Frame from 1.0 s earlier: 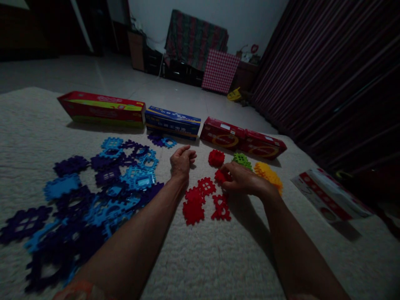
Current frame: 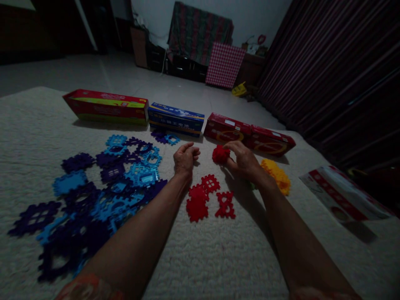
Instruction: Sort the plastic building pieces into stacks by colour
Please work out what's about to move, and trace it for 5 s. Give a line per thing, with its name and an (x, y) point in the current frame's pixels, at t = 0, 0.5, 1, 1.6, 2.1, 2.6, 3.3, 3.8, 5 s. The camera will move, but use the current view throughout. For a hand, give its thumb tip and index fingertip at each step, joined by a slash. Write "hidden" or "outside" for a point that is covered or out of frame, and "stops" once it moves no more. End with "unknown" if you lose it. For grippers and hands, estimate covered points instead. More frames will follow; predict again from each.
red window building piece: (210, 183) (207, 185) (217, 174) (218, 176) (222, 149) (222, 151) (222, 151) (222, 151) hidden
red square building piece: (198, 193) (198, 193) (198, 193) (198, 193) (198, 193) (198, 193) (201, 187) (211, 170) (223, 149)
right hand: (226, 158)/(219, 152) (215, 191)/(207, 184) (221, 173)/(216, 173) (222, 184)/(217, 174) (226, 157)/(222, 146) (217, 173)/(210, 170) (208, 176)/(205, 179) (213, 172)/(217, 174) (227, 154)/(224, 146)

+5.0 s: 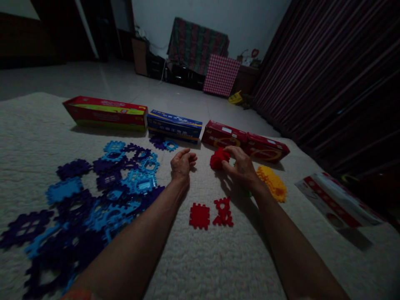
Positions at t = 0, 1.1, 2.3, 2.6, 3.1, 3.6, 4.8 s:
solid red square building piece: (199, 216) (200, 217) (211, 183) (222, 158) (217, 168) (202, 192) (202, 192)
right hand: (224, 161)/(222, 152) (204, 226)/(198, 211) (212, 190)/(208, 180) (222, 165)/(219, 156) (217, 176)/(215, 167) (219, 165)/(217, 148) (219, 167)/(215, 153)

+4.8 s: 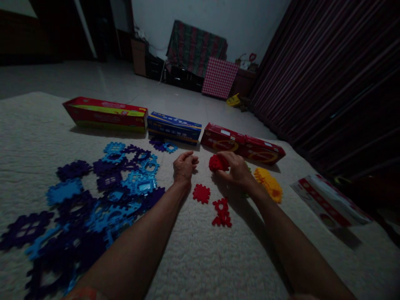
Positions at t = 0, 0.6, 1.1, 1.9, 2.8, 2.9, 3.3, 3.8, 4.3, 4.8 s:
solid red square building piece: (201, 193) (201, 193) (201, 193) (201, 192) (221, 172) (222, 172) (221, 172) (220, 172) (223, 175) (223, 175)
right hand: (218, 169)/(215, 156) (217, 175)/(214, 160) (220, 175)/(220, 159) (202, 201)/(199, 188) (218, 175)/(221, 171) (218, 175)/(222, 171) (219, 173)/(222, 172) (220, 178)/(219, 169) (231, 181)/(227, 169) (228, 180)/(224, 173)

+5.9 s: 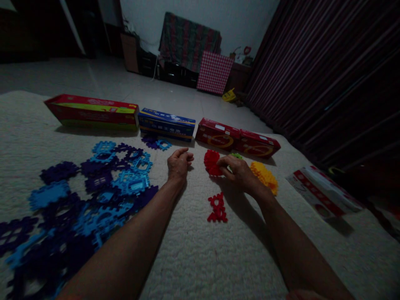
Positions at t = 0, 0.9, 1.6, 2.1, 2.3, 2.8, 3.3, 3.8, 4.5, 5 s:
red triangular building piece: (216, 202) (215, 202) (211, 187) (206, 183) (207, 185) (209, 185) (218, 176) (213, 177) (215, 177) (218, 176)
right hand: (221, 167)/(219, 170) (221, 196)/(215, 194) (214, 192)/(213, 198) (209, 184)/(207, 178) (213, 183)/(213, 184) (215, 182)/(212, 181) (224, 173)/(222, 172) (220, 173)/(219, 172) (222, 176)/(220, 177) (222, 217)/(217, 212)

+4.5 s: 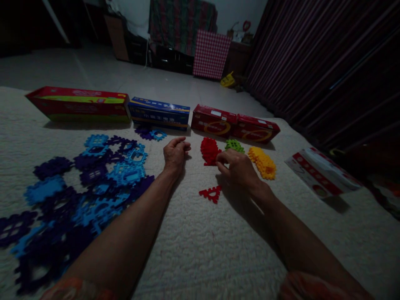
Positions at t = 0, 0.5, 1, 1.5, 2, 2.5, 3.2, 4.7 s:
red triangular piece with heart hole: (211, 194) (211, 195) (208, 185) (213, 163) (212, 163) (216, 165) stops
left hand: (187, 144)/(185, 138) (187, 144)/(185, 138) (187, 144)/(186, 139) (188, 145)/(186, 138) (187, 145)/(186, 139) (187, 144)/(187, 138) (185, 145)/(188, 139) (161, 147)/(160, 137)
right hand: (219, 163)/(217, 164) (220, 202)/(215, 197) (213, 183)/(213, 189) (215, 165)/(214, 165) (220, 162)/(216, 157) (197, 177)/(195, 177) (196, 172)/(194, 173) (183, 165)/(179, 164)

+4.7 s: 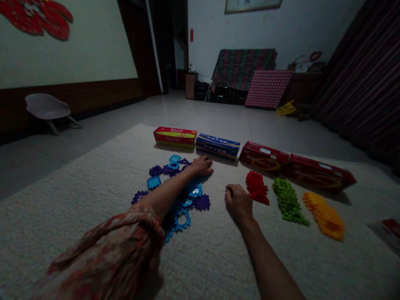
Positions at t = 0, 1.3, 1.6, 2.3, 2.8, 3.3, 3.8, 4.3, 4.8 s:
light blue cutout building piece: (175, 158) (170, 156) (168, 163) (192, 164) (206, 178) stops
light blue ring building piece: hidden (192, 174) (192, 174) (192, 174) (196, 173) (198, 170) (202, 177) stops
left hand: (212, 171)/(212, 163) (172, 159)/(174, 156) (171, 163)/(172, 161) (196, 164)/(196, 159) (189, 173)/(192, 169) (190, 167)/(190, 166) (186, 168)/(187, 169) (186, 178)/(181, 176) (180, 179)/(177, 180)
right hand: (229, 190)/(225, 189) (228, 190)/(225, 188) (228, 190)/(225, 188) (230, 189)/(226, 185) (213, 193)/(208, 185) stops

